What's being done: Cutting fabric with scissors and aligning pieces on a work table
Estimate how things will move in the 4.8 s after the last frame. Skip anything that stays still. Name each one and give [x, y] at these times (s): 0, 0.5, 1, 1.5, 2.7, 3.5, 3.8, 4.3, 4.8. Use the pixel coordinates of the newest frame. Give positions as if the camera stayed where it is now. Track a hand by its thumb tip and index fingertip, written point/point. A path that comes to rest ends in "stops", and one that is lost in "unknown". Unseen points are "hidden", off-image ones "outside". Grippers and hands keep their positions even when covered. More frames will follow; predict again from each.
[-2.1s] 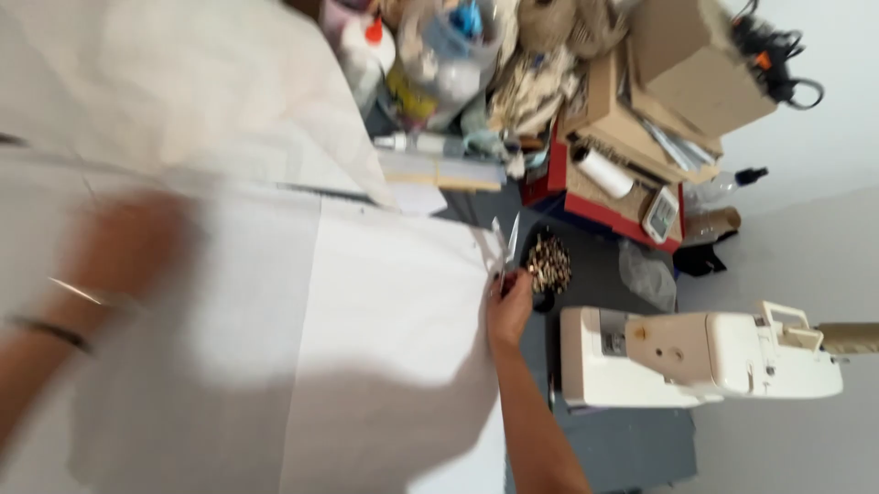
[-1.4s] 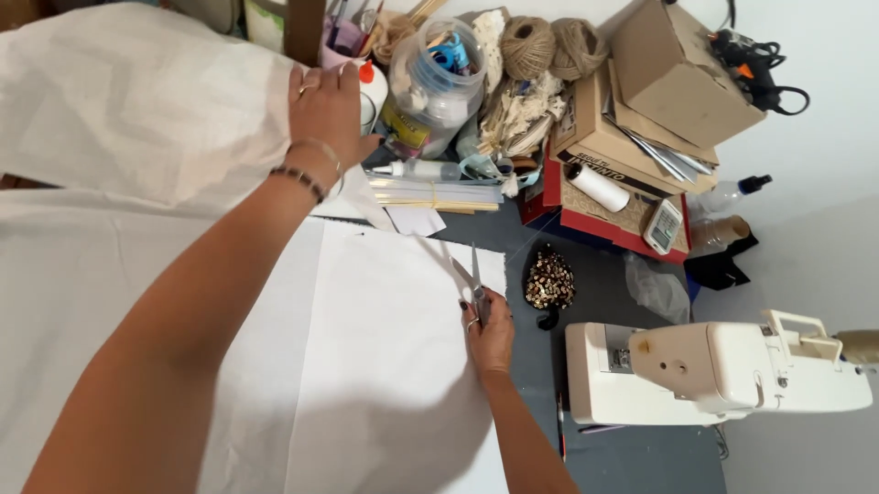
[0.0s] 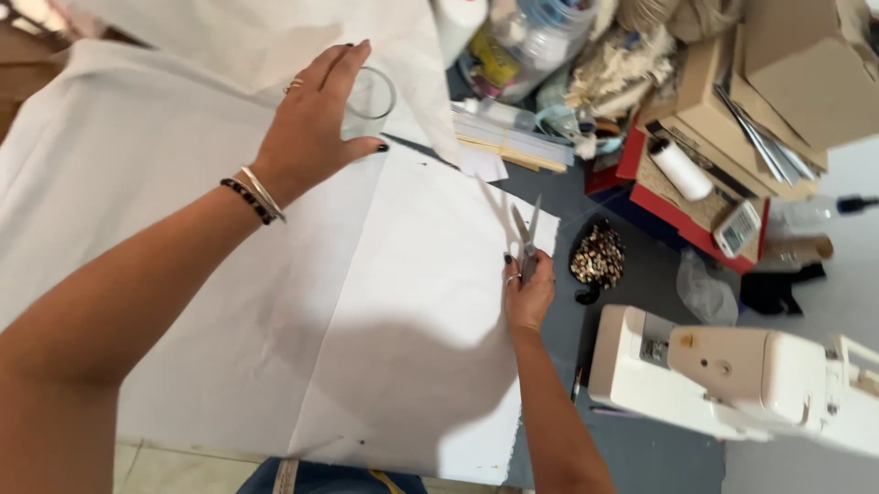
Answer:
metal scissors: [529, 250] [559, 246] [555, 281] outside [537, 483] [540, 472] [539, 470] [525, 472] [519, 468]
large white fabric sheet: [185, 261] [185, 261] [328, 358] [366, 363] [384, 383] [384, 379] [380, 378] stops
left hand: [376, 144]/[363, 55] outside [490, 461]/[475, 462] [467, 479]/[471, 477] outside outside stops
right hand: [513, 263]/[533, 252] [525, 260]/[547, 249] [526, 293]/[541, 281] outside outside outside/[564, 491] outside/[566, 489] outside/[551, 489] outside/[548, 487]

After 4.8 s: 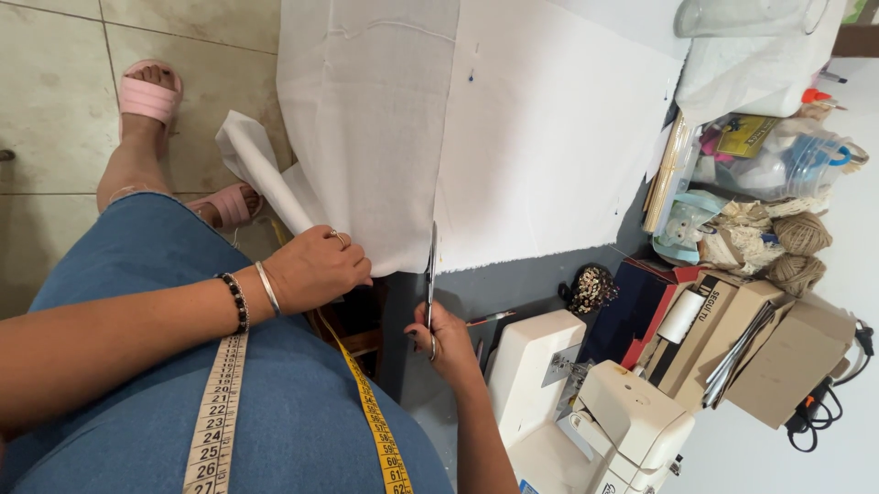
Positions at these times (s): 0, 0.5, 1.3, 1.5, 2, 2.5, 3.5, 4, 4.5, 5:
metal scissors: [431, 291] [432, 278] [433, 268] [434, 256] [433, 247] [439, 225] [444, 206] [449, 185] [444, 181] [453, 149]
large white fabric sheet: [367, 121] [369, 104] [378, 70] [389, 46] outside outside outside stops
right hand: [402, 328]/[416, 330] [407, 314]/[418, 317] [408, 304]/[420, 309] [412, 289]/[422, 295] [414, 281]/[422, 287] [421, 260]/[431, 270] [421, 242]/[435, 252] [427, 220]/[440, 236] [421, 215]/[433, 228] [432, 180]/[442, 203]

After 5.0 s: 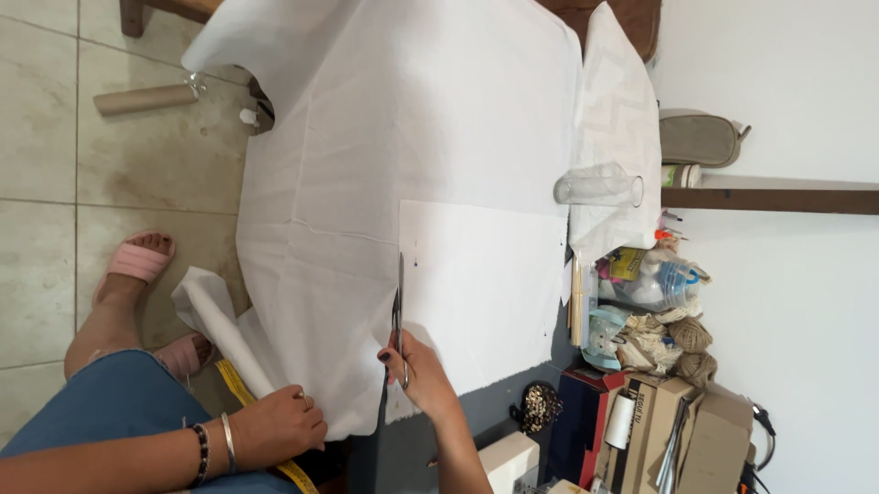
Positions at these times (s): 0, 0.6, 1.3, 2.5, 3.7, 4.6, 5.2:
metal scissors: [398, 318] [399, 298] [401, 275] [402, 269] [325, 272] [314, 210] [341, 204]
large white fabric sheet: [385, 178] [386, 177] [388, 177] [392, 166] [437, 87] [476, 75] [462, 76]
left hand: [329, 446]/[308, 434] [329, 449]/[307, 435] [327, 450]/[306, 436] [294, 408]/[280, 405] [245, 147]/[241, 147] [353, 127]/[393, 159] [340, 120]/[384, 163]
right hand: [383, 347]/[393, 363] [384, 325]/[396, 340] [389, 303]/[397, 316] [383, 293]/[401, 309] [284, 275]/[290, 300] [289, 178]/[276, 197] [321, 166]/[301, 188]

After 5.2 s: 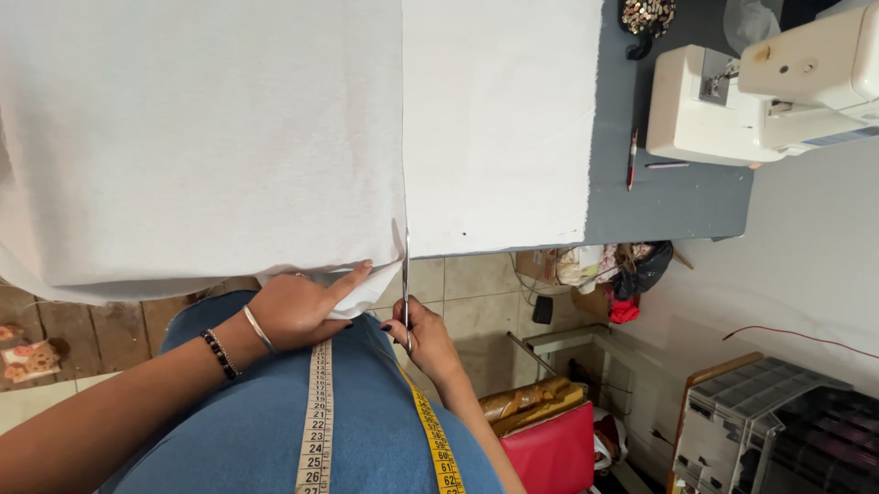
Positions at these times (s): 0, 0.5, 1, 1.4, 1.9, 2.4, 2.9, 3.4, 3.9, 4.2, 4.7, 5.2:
metal scissors: [405, 288] [407, 290] [408, 292] [408, 278] [410, 269] [409, 268] [409, 251] [407, 252] [406, 231] [405, 232] [401, 201] [405, 201]
large white fabric sheet: [213, 144] [208, 145] [206, 140] [199, 126] [202, 124] [199, 123] [196, 117] [196, 116] [191, 104] [183, 99] [189, 96] [192, 101]
left hand: [343, 325]/[368, 264] [340, 324]/[367, 262] [344, 328]/[373, 283] [351, 327]/[372, 314] [355, 327]/[374, 316] [356, 327]/[371, 317] [361, 332]/[374, 325] [359, 334]/[374, 326] [363, 327]/[381, 326] [362, 325]/[365, 333] [364, 322]/[376, 327] [365, 316]/[360, 322]
right hand: [380, 320]/[394, 322] [383, 319]/[396, 325] [383, 322]/[396, 329] [383, 312]/[394, 317] [386, 299]/[397, 308] [387, 300]/[399, 307] [386, 281]/[395, 291] [386, 280]/[396, 293] [386, 256]/[395, 268] [384, 259]/[396, 270] [383, 229]/[394, 245] [385, 231]/[398, 244]

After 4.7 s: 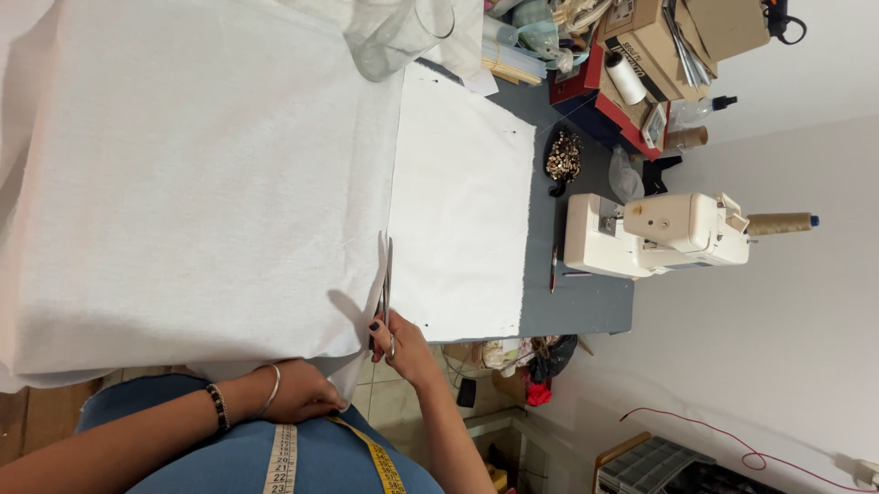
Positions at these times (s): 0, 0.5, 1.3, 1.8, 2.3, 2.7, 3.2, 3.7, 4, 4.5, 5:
metal scissors: [386, 299] [388, 298] [391, 280] [395, 262] [394, 259] [393, 242] [394, 239] [400, 219] [397, 219] [399, 208] [399, 189]
large white fabric sheet: [199, 192] [199, 195] [200, 195] [200, 194] [200, 192] [195, 196] [195, 192] [197, 199] [196, 198] [195, 204] [215, 182]
left hand: [337, 410]/[345, 415] [336, 403]/[329, 409] [341, 400]/[335, 408] [343, 399]/[328, 409] [343, 399]/[325, 407] [341, 402]/[322, 410] [341, 400]/[322, 409] [340, 399]/[325, 408] [336, 387]/[325, 397] [319, 374]/[316, 374] [164, 205]/[166, 163]
right hand: [372, 324]/[374, 337] [371, 324]/[376, 335] [376, 301]/[380, 315] [377, 279]/[384, 299] [376, 277]/[382, 296] [377, 257]/[380, 278] [374, 257]/[382, 276] [383, 233]/[384, 253] [379, 235]/[390, 256] [382, 217]/[386, 241] [382, 199]/[386, 224]

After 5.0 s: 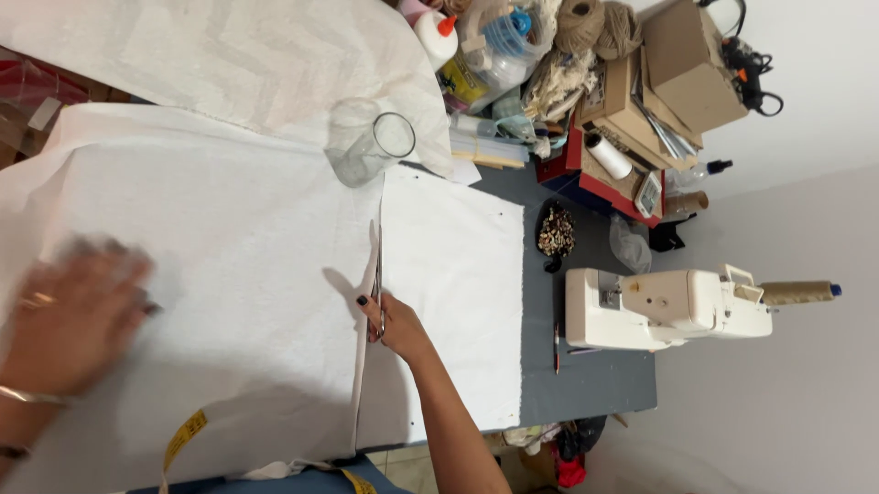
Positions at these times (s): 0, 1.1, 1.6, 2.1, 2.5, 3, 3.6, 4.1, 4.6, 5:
metal scissors: [379, 283] [376, 256] [376, 239] [378, 225] [378, 220] [377, 214] [379, 205] [381, 288] [380, 300] [383, 254]
clear drinking glass: [374, 150] [374, 150] [374, 150] [374, 150] [374, 150] [374, 150] [374, 150] [374, 150] [371, 258] [229, 172]
large white fabric sheet: [199, 295] [199, 295] [199, 295] [199, 295] [199, 295] [199, 295] [199, 295] [186, 301] [173, 289] [173, 289]
pinned white fabric rectangle: [448, 305] [448, 305] [448, 305] [448, 305] [448, 305] [448, 305] [448, 305] [438, 321] [441, 310] [441, 310]
left hand: [150, 315]/[154, 276] [107, 257]/[82, 201] [106, 254]/[82, 200] [104, 252]/[80, 203] [102, 253]/[78, 202] [99, 256]/[77, 207] [97, 257]/[75, 206] [96, 253]/[74, 202] [358, 284]/[396, 230] [285, 207]/[253, 162]
right hand: [359, 296]/[368, 317] [357, 273]/[371, 299] [358, 250]/[372, 276] [359, 233]/[370, 260] [358, 229]/[375, 259] [359, 217]/[372, 245] [360, 207]/[379, 237] [373, 308]/[378, 319] [360, 300]/[371, 301] [370, 278]/[372, 291]

